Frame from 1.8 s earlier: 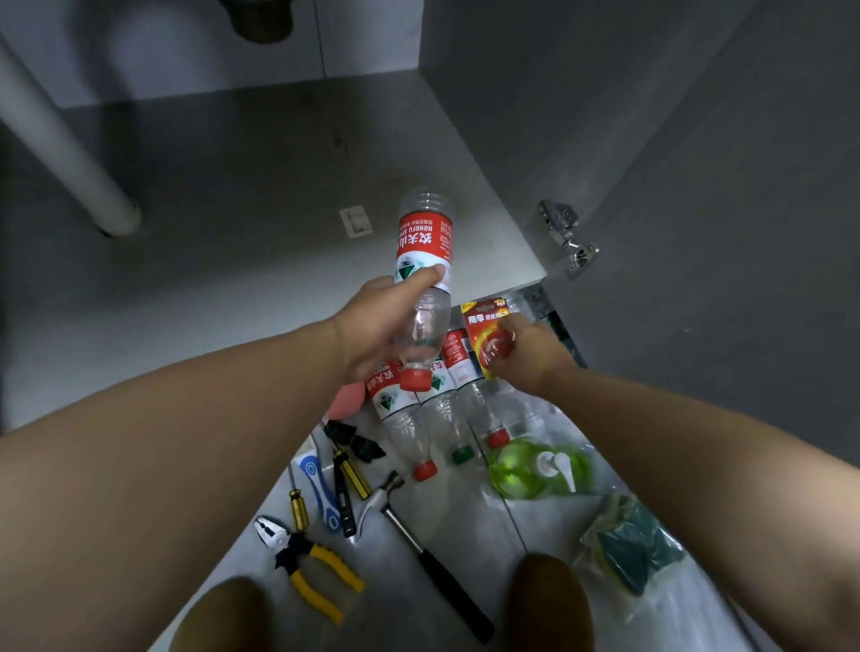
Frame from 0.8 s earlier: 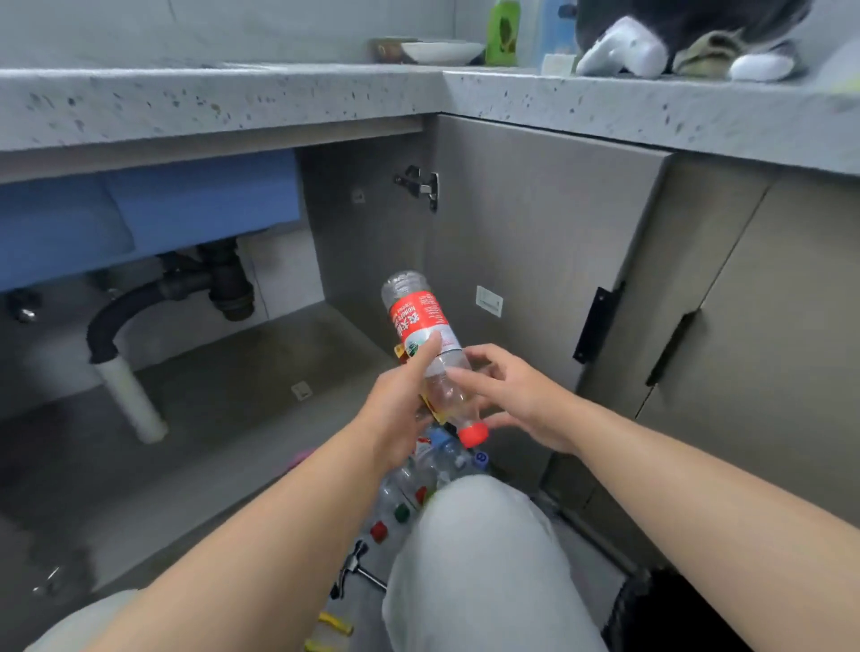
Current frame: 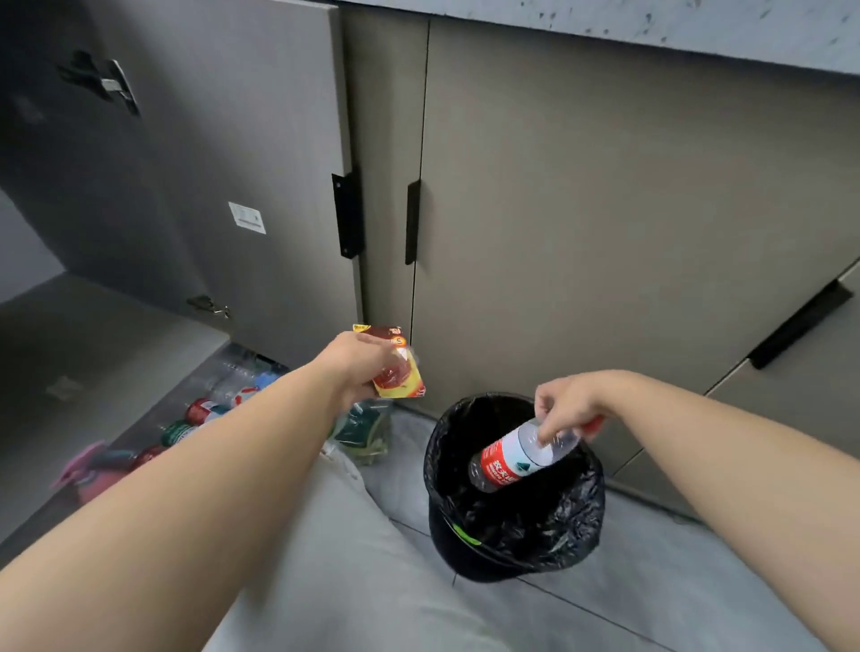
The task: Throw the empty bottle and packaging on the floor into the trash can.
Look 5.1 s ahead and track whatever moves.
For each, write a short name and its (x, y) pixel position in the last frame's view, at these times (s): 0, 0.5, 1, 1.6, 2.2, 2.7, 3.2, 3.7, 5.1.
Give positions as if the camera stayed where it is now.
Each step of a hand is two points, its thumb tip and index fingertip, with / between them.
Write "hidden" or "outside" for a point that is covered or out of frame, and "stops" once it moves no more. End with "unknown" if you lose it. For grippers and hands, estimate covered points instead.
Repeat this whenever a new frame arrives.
red-capped water bottle: (524, 453) (470, 469) (469, 460) stops
red and yellow battery packaging: (392, 363) (404, 368) (437, 365) (510, 436) (508, 521) stops
red-capped water bottle: (167, 468) (167, 468) (167, 468) (167, 468) (167, 468) (167, 468) (167, 468) (155, 480) (121, 440)
green-capped water bottle: (177, 434) (177, 434) (177, 434) (177, 434) (177, 434) (177, 434) (177, 434) (177, 434) (201, 374)
left hand: (400, 365)/(400, 354) (414, 358)/(389, 352) (440, 364)/(433, 353) (447, 374)/(443, 370) (428, 369)/(428, 373) (164, 393)/(172, 400) (148, 504)/(151, 496) (157, 489)/(161, 495) (151, 432)/(156, 438)
right hand: (541, 443)/(551, 428) (476, 457)/(476, 436) (486, 409)/(479, 419) (527, 422)/(520, 423) (505, 398)/(494, 407) (290, 371)/(279, 380) (186, 489)/(204, 471) (181, 517)/(205, 501) (191, 377)/(226, 356)

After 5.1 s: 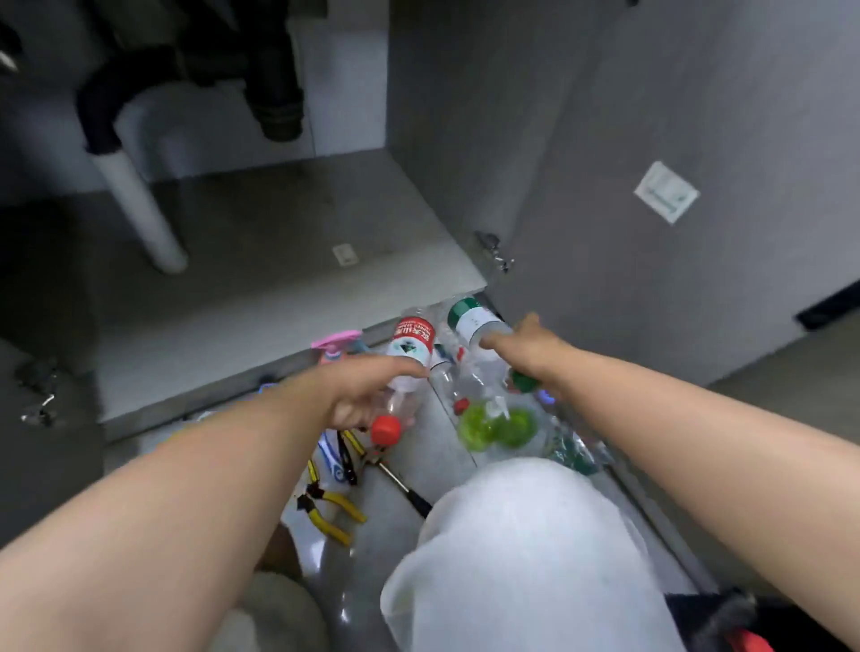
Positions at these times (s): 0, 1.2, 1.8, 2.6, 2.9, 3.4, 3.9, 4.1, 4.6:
red-capped water bottle: (404, 372) (754, 527) outside outside outside outside outside stops
green-capped water bottle: (489, 340) outside outside stops
left hand: (426, 377)/(421, 381) (828, 571)/(804, 512) outside outside outside outside (730, 501)/(688, 489) (542, 388)/(520, 385) (412, 391)/(407, 387)
right hand: (479, 338)/(511, 330) outside outside outside outside outside (846, 579)/(830, 576) (711, 461)/(691, 461) (471, 381)/(472, 368)

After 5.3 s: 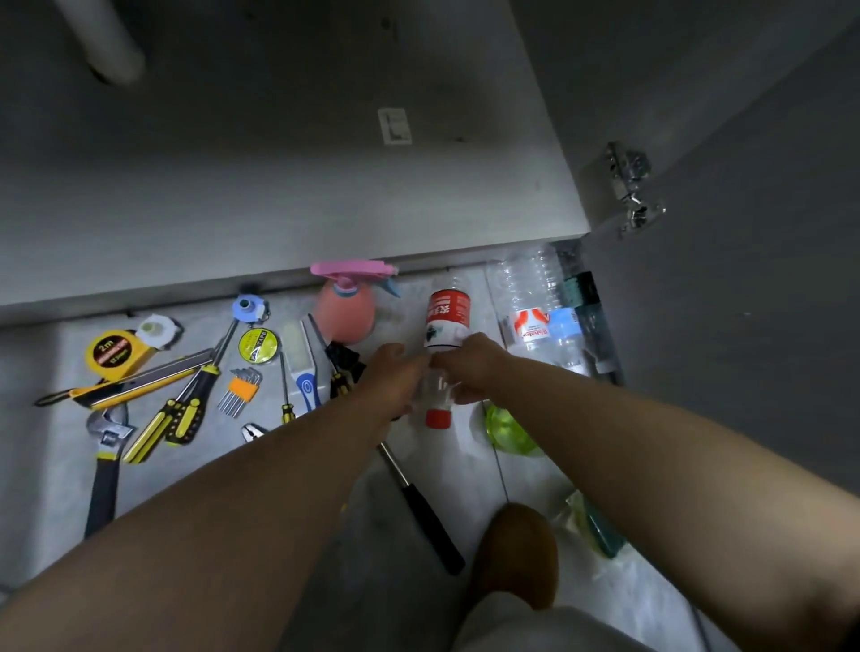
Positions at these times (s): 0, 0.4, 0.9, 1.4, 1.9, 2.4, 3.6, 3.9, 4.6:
red-capped water bottle: (443, 347) (420, 365) (427, 368) (486, 370) outside outside hidden hidden outside
bottle with white and orange label: (529, 323) (529, 323) (513, 324) (575, 310) outside hidden outside stops
left hand: (430, 351)/(418, 349) (446, 357)/(433, 368) (448, 348)/(440, 370) (516, 373)/(486, 375) outside/(791, 542) outside unknown
right hand: (426, 362)/(448, 356) (478, 349)/(484, 355) (496, 349)/(544, 319) (579, 295)/(629, 280) outside unknown

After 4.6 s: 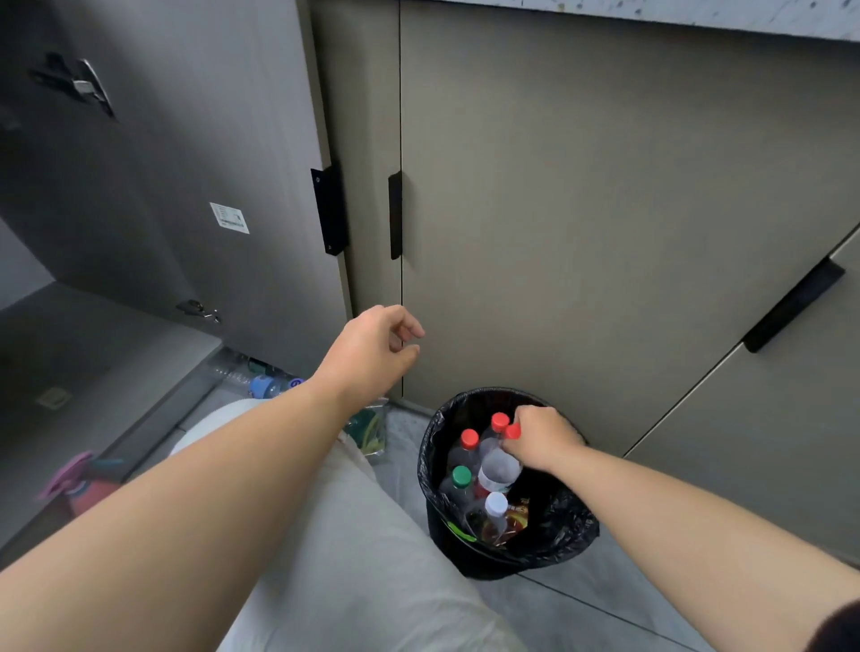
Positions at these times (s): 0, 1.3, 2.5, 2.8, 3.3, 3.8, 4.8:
red-capped water bottle: (499, 467) hidden hidden hidden hidden hidden (484, 481)
clear bottle with blue label: (262, 386) (262, 386) (203, 448) (206, 459) (208, 463) (203, 461) (331, 344)
bottle with dark green label: (263, 365) (263, 365) (263, 365) (263, 365) (243, 381) (235, 397) (407, 354)
left hand: (410, 348)/(419, 340) (168, 403)/(175, 408) (201, 429)/(199, 437) (204, 438)/(198, 450) (207, 441)/(199, 452) (206, 443)/(198, 450) (335, 332)/(313, 342)
right hand: (507, 441)/(519, 440) (257, 367)/(261, 373) (191, 423)/(211, 433) (238, 407)/(248, 376) (227, 417)/(238, 385) (222, 417)/(246, 386) (380, 306)/(393, 294)

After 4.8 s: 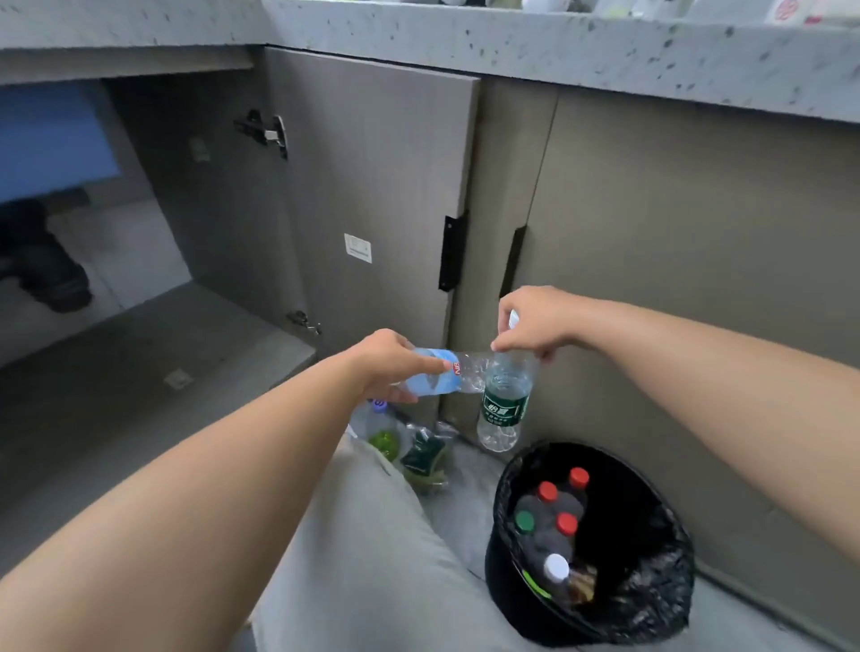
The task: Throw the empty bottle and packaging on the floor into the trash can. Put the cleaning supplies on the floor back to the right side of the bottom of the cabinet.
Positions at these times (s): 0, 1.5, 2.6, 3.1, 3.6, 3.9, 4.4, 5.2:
clear bottle with blue label: (433, 372) (562, 422) (597, 584) (591, 575) (591, 575) hidden hidden hidden
bottle with dark green label: (507, 394) (601, 536) (601, 536) (601, 536) (601, 536) hidden hidden hidden
blue-capped bottle of green liquid: (382, 430) (382, 430) (382, 430) (382, 430) (382, 430) (382, 430) (344, 400) (310, 373)
pink spray bottle: (198, 469) (198, 469) (198, 469) (198, 469) (198, 469) (198, 469) (201, 469) (253, 437)
left hand: (447, 364)/(421, 369) (573, 411)/(556, 372) (528, 417)/(533, 414) (524, 414)/(532, 415) (306, 369)/(308, 371) (226, 419)/(232, 407) (198, 443)/(199, 437) (247, 414)/(243, 414)
right hand: (492, 346)/(504, 336) (562, 360)/(566, 365) (617, 570)/(607, 560) (587, 502)/(578, 496) (423, 406)/(417, 401) (375, 415)/(373, 395) (344, 378)/(337, 379) (312, 370)/(316, 360)

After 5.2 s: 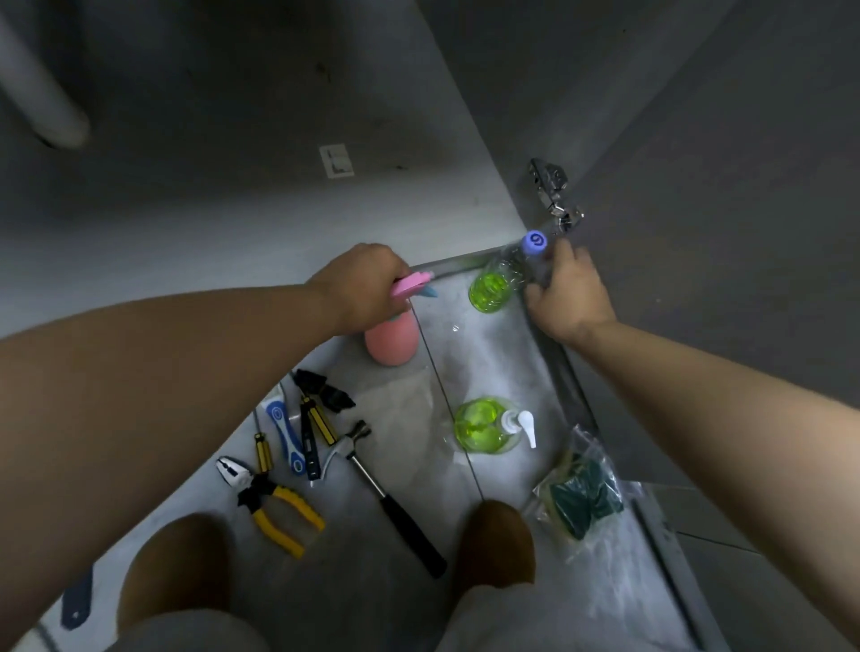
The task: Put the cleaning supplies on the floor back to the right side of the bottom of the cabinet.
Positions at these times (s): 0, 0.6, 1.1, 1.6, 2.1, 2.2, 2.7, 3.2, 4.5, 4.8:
green soap pump bottle: (488, 425) (501, 394) (517, 327) (510, 326) (510, 326) (510, 326) (510, 326) (510, 326) (510, 326) hidden
pink spray bottle: (394, 331) (403, 339) (400, 337) (416, 359) (523, 408) (532, 404) (545, 383) (558, 420) stops
plastic-wrapped sponges: (580, 493) (580, 493) (580, 493) (580, 493) (580, 493) (580, 493) (580, 493) (576, 490) (369, 122) (377, 146)
left hand: (407, 302)/(400, 294) (431, 311)/(431, 296) (429, 310)/(423, 297) (438, 336)/(439, 297) (444, 321)/(453, 301) (435, 319)/(444, 307) (447, 340)/(456, 332) (506, 425)/(512, 421) outside unknown
right hand: (528, 290)/(539, 274) (534, 361)/(542, 360) (549, 305)/(552, 306) (476, 328)/(474, 291) (545, 363)/(573, 378) (565, 350)/(595, 367) (581, 343)/(614, 351) (576, 500)/(604, 530) outside/(505, 28) outside

